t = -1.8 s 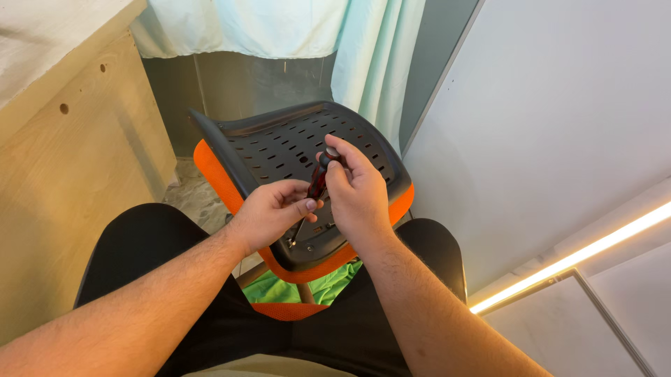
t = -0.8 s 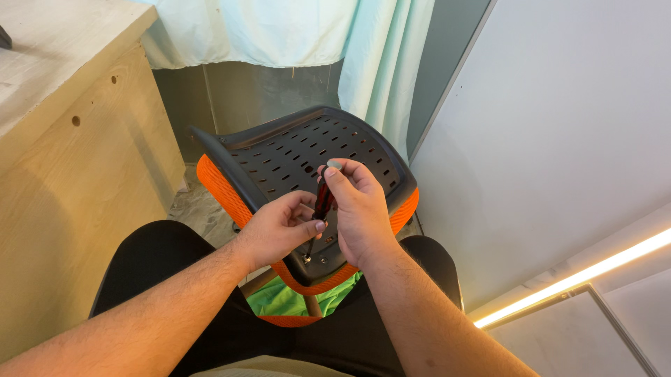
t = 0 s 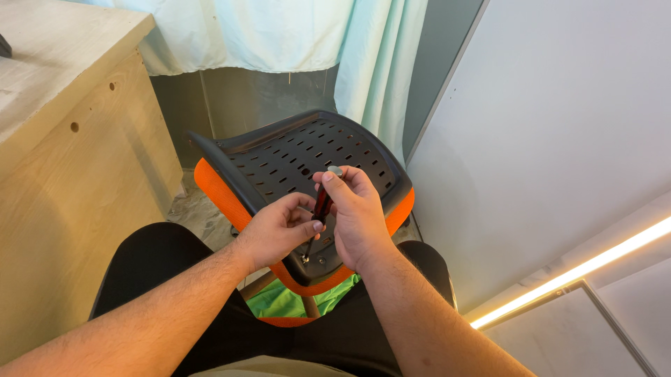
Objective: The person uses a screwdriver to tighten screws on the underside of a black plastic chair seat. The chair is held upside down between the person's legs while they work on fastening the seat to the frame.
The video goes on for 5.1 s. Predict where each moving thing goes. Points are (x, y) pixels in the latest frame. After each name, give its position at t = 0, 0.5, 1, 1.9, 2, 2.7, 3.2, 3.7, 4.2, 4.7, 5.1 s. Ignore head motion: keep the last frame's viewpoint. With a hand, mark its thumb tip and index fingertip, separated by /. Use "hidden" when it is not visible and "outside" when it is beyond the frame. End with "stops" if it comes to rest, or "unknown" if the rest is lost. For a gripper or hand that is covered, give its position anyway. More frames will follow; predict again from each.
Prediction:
right hand: (330, 173)/(331, 170) (341, 170)/(326, 168) (340, 172)/(327, 167) (332, 176)/(335, 169) (348, 175)/(333, 170) (339, 172)/(333, 172) (345, 176)/(327, 174) (341, 175)/(325, 174) (344, 175)/(326, 175) (342, 175)/(325, 173) (327, 172)/(328, 171)

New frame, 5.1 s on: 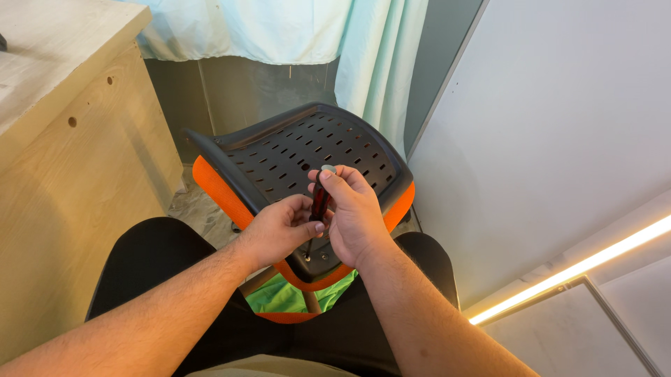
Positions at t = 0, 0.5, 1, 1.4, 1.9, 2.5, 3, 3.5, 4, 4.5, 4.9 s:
left hand: (320, 225)/(324, 214) (319, 225)/(325, 214) (319, 224)/(326, 217) (316, 221)/(327, 215) (317, 225)/(322, 213) (317, 228)/(321, 220) (318, 228)/(323, 219) (319, 227)/(320, 213) (271, 215)/(262, 224) (274, 218)/(266, 225) (286, 217)/(280, 230)
right hand: (328, 168)/(329, 167) (334, 170)/(327, 171) (341, 172)/(320, 171) (336, 175)/(321, 170) (331, 181)/(326, 170) (316, 191)/(314, 170) (316, 189)/(322, 171) (318, 190)/(322, 174) (314, 190)/(321, 160) (307, 197)/(318, 177) (306, 201)/(295, 172)

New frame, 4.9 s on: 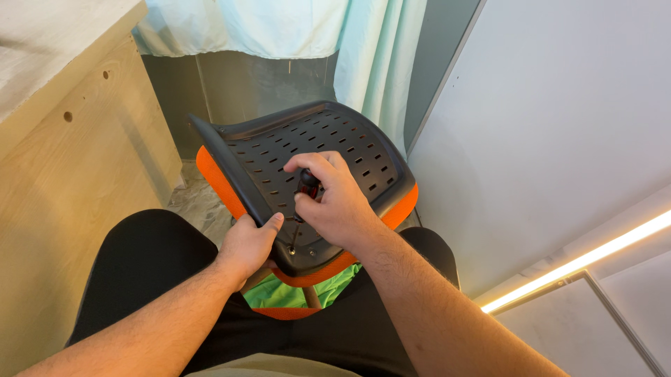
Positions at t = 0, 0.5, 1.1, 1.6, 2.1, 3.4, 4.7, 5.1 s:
red and black screwdriver: (304, 201) (311, 195) (284, 202) (273, 197) (279, 215) (278, 206) (282, 208) (317, 209)
left hand: (281, 213)/(275, 227) (317, 227)/(315, 201) (310, 205)/(295, 184) (306, 202)/(296, 200) (307, 222)/(291, 201) (306, 220)/(291, 212) (308, 220)/(290, 219) (309, 228)/(302, 205)
right hand: (300, 196)/(287, 167) (314, 181)/(307, 149) (344, 228)/(345, 211) (334, 230)/(335, 227) (330, 221)/(332, 221) (329, 241)/(323, 243) (321, 228)/(322, 221) (312, 215)/(318, 194)

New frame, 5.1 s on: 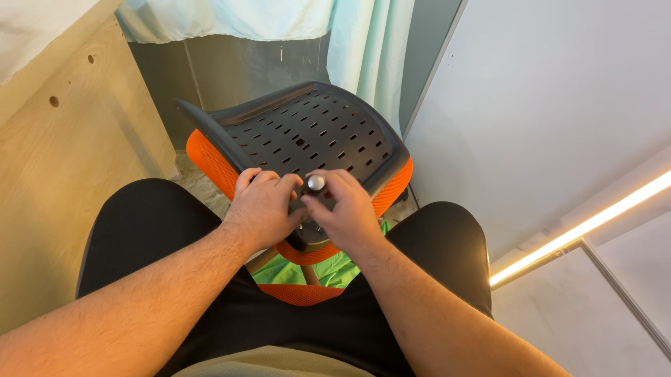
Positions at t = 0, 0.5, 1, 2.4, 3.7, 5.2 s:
red and black screwdriver: (313, 193) (346, 190) (348, 187) (345, 187) (325, 188) (331, 186)
left hand: (306, 212)/(298, 190) (297, 220)/(321, 203) (306, 220)/(332, 205) (312, 225)/(329, 207) (328, 203)/(325, 191) (331, 201)/(329, 190)
right hand: (308, 199)/(313, 177) (349, 185)/(368, 166) (346, 184)/(365, 160) (341, 184)/(360, 161) (331, 160)/(326, 138) (339, 156)/(340, 152)

